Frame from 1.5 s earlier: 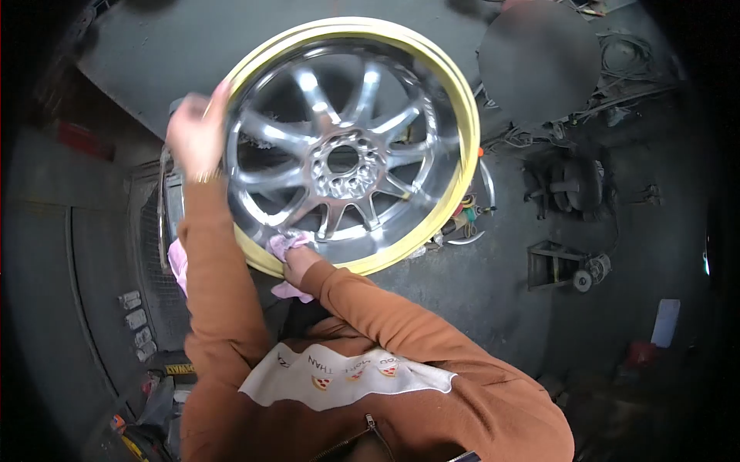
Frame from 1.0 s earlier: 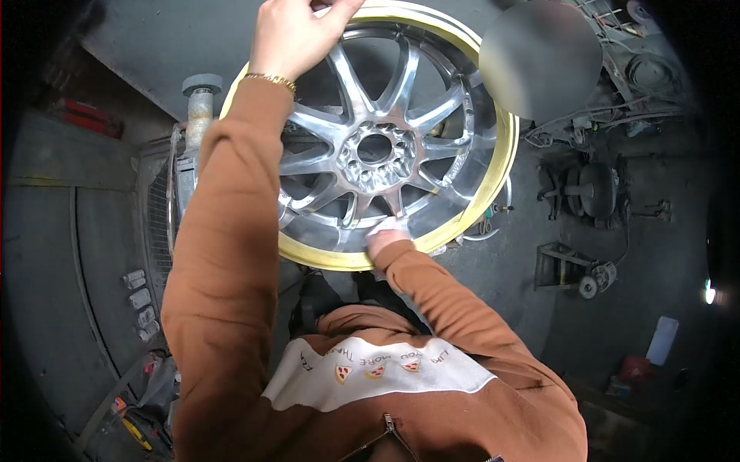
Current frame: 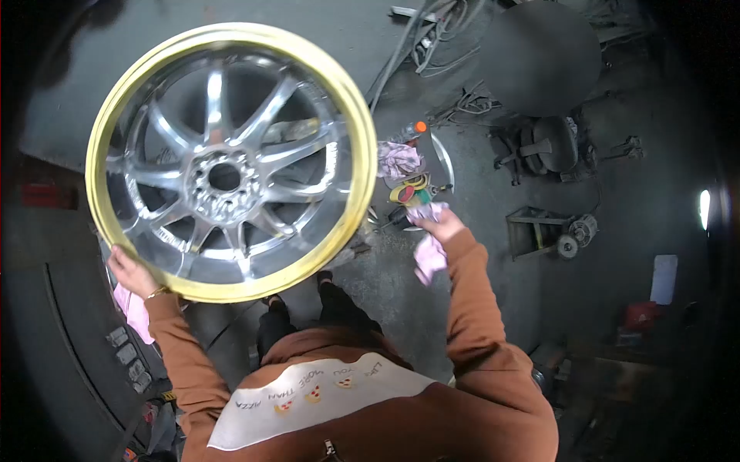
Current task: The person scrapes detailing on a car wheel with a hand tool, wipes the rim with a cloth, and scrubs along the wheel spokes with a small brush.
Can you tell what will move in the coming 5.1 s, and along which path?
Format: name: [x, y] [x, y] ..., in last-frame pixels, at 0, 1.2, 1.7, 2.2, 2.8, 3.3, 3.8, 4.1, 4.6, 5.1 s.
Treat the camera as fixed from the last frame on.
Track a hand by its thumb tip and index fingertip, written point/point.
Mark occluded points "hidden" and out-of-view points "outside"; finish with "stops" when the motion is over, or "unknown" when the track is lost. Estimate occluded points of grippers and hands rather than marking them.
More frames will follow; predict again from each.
chrome car wheel with yellow taped rim: [224, 177] [225, 177] [205, 189] [190, 200] [181, 204] [195, 196] [199, 196] [199, 195] [202, 192] [196, 197]
small stained lilac cloth: [429, 237] [415, 212] [272, 250] [265, 247] [261, 255] [270, 249] [272, 242] [274, 248] [261, 251] [262, 253]
right hand: [416, 223]/[412, 213] [420, 214]/[406, 203] [282, 281]/[283, 271] [262, 270]/[265, 255] [262, 282]/[266, 270] [273, 279]/[276, 271] [270, 272]/[273, 266] [272, 268]/[282, 259] [260, 271]/[264, 263] [263, 275]/[270, 271]

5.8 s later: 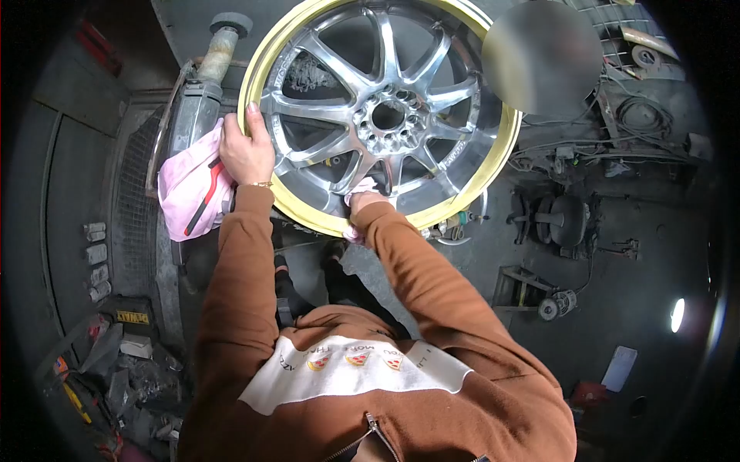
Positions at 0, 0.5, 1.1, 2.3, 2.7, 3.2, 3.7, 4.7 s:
small stained lilac cloth: [362, 192] [361, 199] [415, 187] [349, 191] [360, 190] [349, 183] [345, 184] [455, 257]
left hand: [254, 105]/[247, 120] [254, 105]/[247, 121] [240, 140]/[247, 143] [285, 23]/[272, 31] [294, 27]/[271, 30] [286, 28]/[278, 30] [277, 32]/[275, 26] [428, 263]/[424, 257]
right hand: [355, 213]/[357, 206] [356, 221]/[357, 218] [412, 225]/[416, 207] [349, 212]/[346, 208] [359, 214]/[360, 206] [349, 211]/[347, 202] [351, 216]/[349, 203] [477, 256]/[465, 248]

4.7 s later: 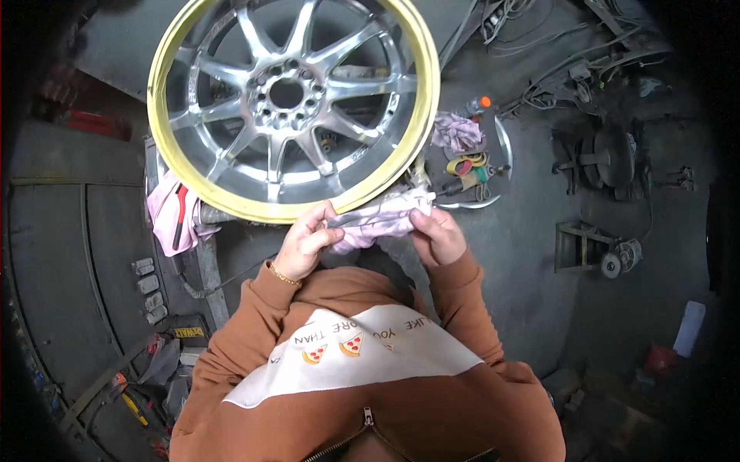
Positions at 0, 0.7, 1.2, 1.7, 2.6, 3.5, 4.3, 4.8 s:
chrome car wheel with yellow taped rim: [286, 94] [286, 94] [286, 94] [286, 94] [301, 89] stops
small stained lilac cloth: [379, 219] [452, 206] [436, 136] [432, 138] [297, 180] [295, 172] [299, 179] [318, 170]
left hand: [339, 234]/[332, 228] [445, 230]/[435, 234] [405, 266]/[396, 262] [373, 259]/[365, 255] [183, 151]/[172, 157] [182, 152]/[177, 162] stops
right hand: [415, 213]/[396, 206] [457, 184]/[443, 179] [446, 150]/[434, 146] [443, 153]/[435, 152] [299, 198]/[303, 199] [291, 195]/[299, 191] [293, 200]/[297, 196] [313, 190]/[323, 188]

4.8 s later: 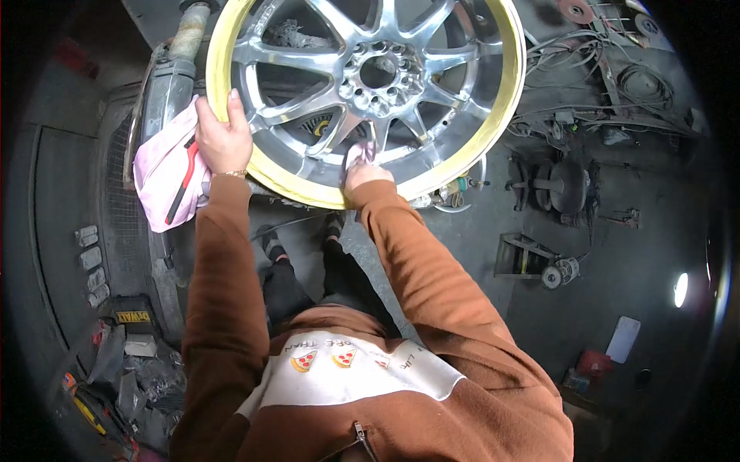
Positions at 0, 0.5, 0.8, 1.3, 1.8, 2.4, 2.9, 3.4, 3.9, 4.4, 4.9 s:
small stained lilac cloth: [360, 156] [339, 154] [350, 160] [382, 172] [355, 177] [408, 151] [400, 148] [372, 168] [336, 160] [355, 152] [329, 166]
left hand: [235, 92]/[221, 102] [236, 92]/[222, 99] [234, 92]/[220, 99] [235, 91]/[219, 99] [234, 93]/[221, 97] [233, 92]/[220, 98] [233, 91]/[222, 99] [204, 60]/[212, 71] outside outside outside
right hand: [353, 176]/[357, 175] [329, 170]/[334, 164] [343, 182]/[346, 181] [374, 174]/[379, 173] [364, 194]/[367, 194] [399, 173]/[405, 159] [402, 165]/[404, 167] [368, 186]/[368, 181] [335, 169]/[334, 168] [357, 174]/[357, 165] [330, 179]/[330, 176]

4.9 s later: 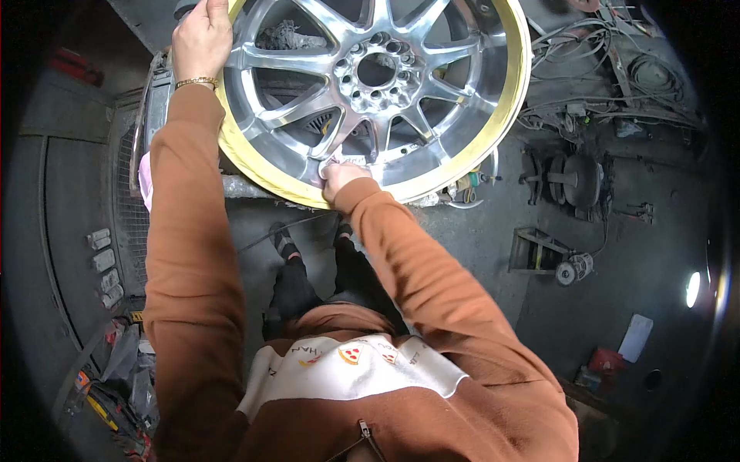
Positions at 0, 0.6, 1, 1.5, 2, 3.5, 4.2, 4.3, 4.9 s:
small stained lilac cloth: [330, 169] [367, 165] [347, 163] [360, 167] [333, 168] [494, 270] [500, 256] [501, 256] [469, 254]
small red and black brush: [180, 192] [180, 192] [180, 192] [180, 192] [180, 192] [490, 163] [482, 159] [484, 163] [398, 202]
left hand: outside outside [217, 6]/[214, 3] outside [139, 176]/[136, 173] [479, 184]/[478, 172] [477, 170]/[471, 169] [477, 181]/[474, 168] [392, 238]/[386, 226]
right hand: [331, 181]/[331, 178] [373, 180]/[376, 182] [350, 187]/[347, 185] [360, 185]/[361, 183] [332, 183]/[330, 173] [498, 273]/[491, 265] [504, 257]/[499, 252] [506, 256]/[500, 250] [474, 247]/[468, 242]

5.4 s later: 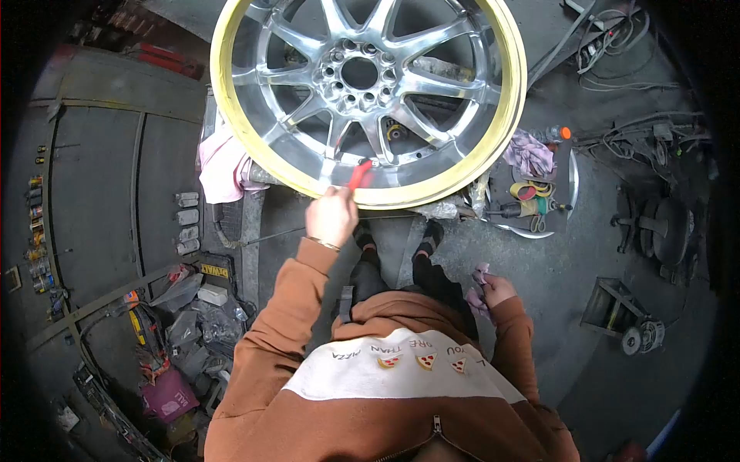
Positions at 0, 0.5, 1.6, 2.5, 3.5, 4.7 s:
small red and black brush: [357, 178] [366, 178] [360, 178] [346, 167] [355, 171] [367, 175]
left hand: [350, 195]/[346, 193] [362, 195]/[358, 194] [350, 194]/[346, 193] [336, 184]/[334, 181] [347, 188]/[343, 186] [359, 192]/[354, 193]

